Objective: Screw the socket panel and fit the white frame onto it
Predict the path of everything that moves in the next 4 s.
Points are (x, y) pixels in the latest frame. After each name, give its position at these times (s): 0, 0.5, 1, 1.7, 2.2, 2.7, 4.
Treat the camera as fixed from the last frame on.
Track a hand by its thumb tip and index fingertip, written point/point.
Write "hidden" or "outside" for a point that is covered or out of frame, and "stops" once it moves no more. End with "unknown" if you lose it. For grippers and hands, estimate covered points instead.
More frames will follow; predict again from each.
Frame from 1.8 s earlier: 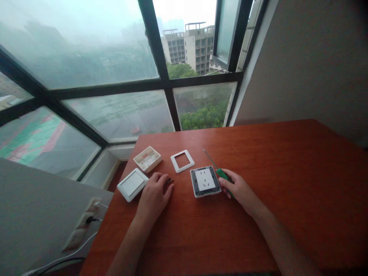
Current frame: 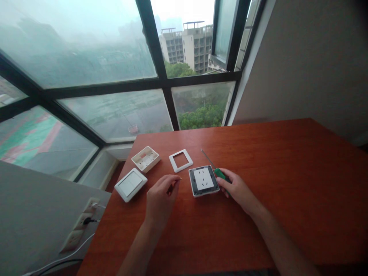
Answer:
small metal screw: (179, 179) (210, 172) hidden hidden hidden hidden (212, 177)
left hand: (178, 182)/(180, 181) (209, 174)/(213, 176) (210, 174)/(213, 177) (211, 177)/(213, 178) (210, 176)/(214, 177) (209, 176)/(213, 177) (202, 194)/(201, 173)

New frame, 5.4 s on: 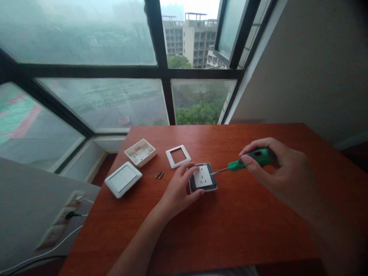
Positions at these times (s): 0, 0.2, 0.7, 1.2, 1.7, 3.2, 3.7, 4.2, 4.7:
green-handled screwdriver: (239, 164) (237, 164) (224, 156) (221, 158) (225, 156) stops
right hand: (244, 157)/(246, 153) (239, 159)/(244, 155) (216, 145)/(228, 138) (217, 149)/(220, 139) (228, 152)/(225, 140) (227, 155)/(229, 150) (220, 151)/(233, 146) (227, 149)/(227, 142) (226, 150)/(220, 137)

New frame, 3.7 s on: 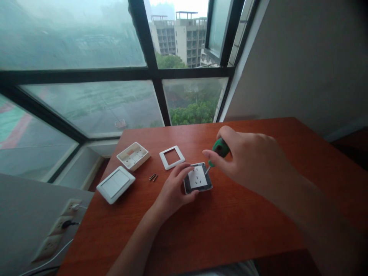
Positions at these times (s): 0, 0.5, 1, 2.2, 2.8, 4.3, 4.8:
right hand: (210, 150)/(223, 145) (217, 148)/(217, 141) (216, 149)/(210, 137) (208, 146)/(213, 137) (212, 151)/(203, 139) (209, 148)/(207, 135) (207, 153)/(202, 141)

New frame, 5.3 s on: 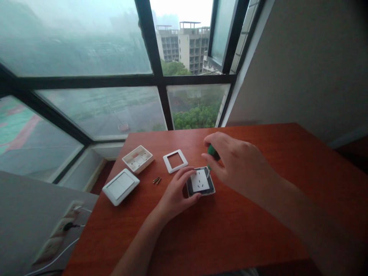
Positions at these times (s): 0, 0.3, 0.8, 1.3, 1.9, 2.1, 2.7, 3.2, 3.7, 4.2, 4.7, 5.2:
green-handled screwdriver: (212, 160) (213, 159) (214, 163) (217, 163) (213, 161) (212, 162) (214, 162) (215, 162) (213, 162) (213, 165) (214, 161) (222, 148)
right hand: (208, 153)/(208, 147) (213, 154)/(206, 143) (213, 152)/(214, 141) (213, 147)/(222, 145) (211, 157)/(204, 144) (206, 149)/(214, 144) (210, 148)/(211, 140) (205, 152)/(213, 145) (209, 154)/(207, 143) (218, 165)/(200, 150) (212, 155)/(212, 141) (223, 144)/(229, 137)

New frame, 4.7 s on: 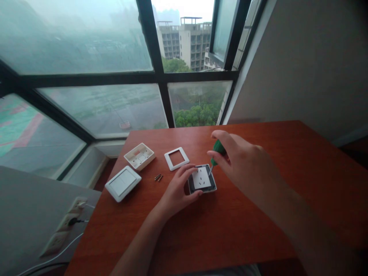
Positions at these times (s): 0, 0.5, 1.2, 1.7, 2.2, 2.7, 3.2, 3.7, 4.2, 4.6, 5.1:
green-handled screwdriver: (216, 158) (224, 146) (217, 160) (215, 160) (215, 160) (215, 160) (214, 161) (213, 161) (213, 161) (214, 160) (218, 157)
small metal screw: (160, 179) (160, 179) hidden hidden hidden (191, 173) (193, 175) (192, 176) stops
left hand: (200, 192)/(201, 171) (202, 193)/(200, 169) (160, 179)/(163, 178) (157, 180)/(163, 178) (161, 176)/(164, 174) (189, 176)/(193, 176) (190, 177)/(193, 179) (190, 178)/(192, 179) (189, 181)/(192, 180) (189, 180)/(193, 180) (185, 178)/(189, 172)
right hand: (214, 152)/(213, 138) (225, 141)/(231, 134) (223, 159)/(226, 160) (222, 159)/(224, 161) (222, 160)/(224, 160) (221, 159)/(223, 160) (220, 159)/(222, 161) (220, 160)/(221, 161) (219, 159)/(221, 161) (219, 160)/(221, 161) (226, 157)/(227, 158)

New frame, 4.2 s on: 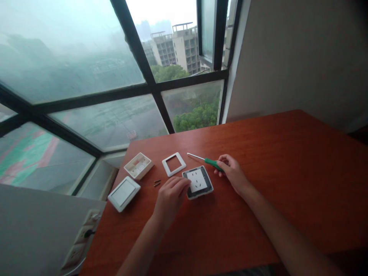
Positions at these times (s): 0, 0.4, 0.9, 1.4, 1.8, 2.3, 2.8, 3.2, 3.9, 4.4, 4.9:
green-handled screwdriver: (212, 163) (212, 162) (216, 158) (204, 165) (195, 169) (195, 164) (187, 168) (187, 166) (189, 167) (191, 167) (188, 165)
left hand: (188, 185)/(191, 185) (188, 185)/(192, 185) (184, 183)/(187, 177) (202, 199)/(191, 171) (204, 199)/(193, 170) (204, 199)/(196, 182) (204, 198)/(194, 175) stops
right hand: (217, 161)/(219, 162) (217, 161)/(220, 162) (223, 158)/(224, 159) (207, 158)/(208, 155) (195, 165)/(195, 161) (192, 155)/(197, 152) (186, 164)/(186, 158) (180, 159)/(186, 153) (187, 160)/(185, 154) (184, 159)/(195, 153) (184, 159)/(186, 154)

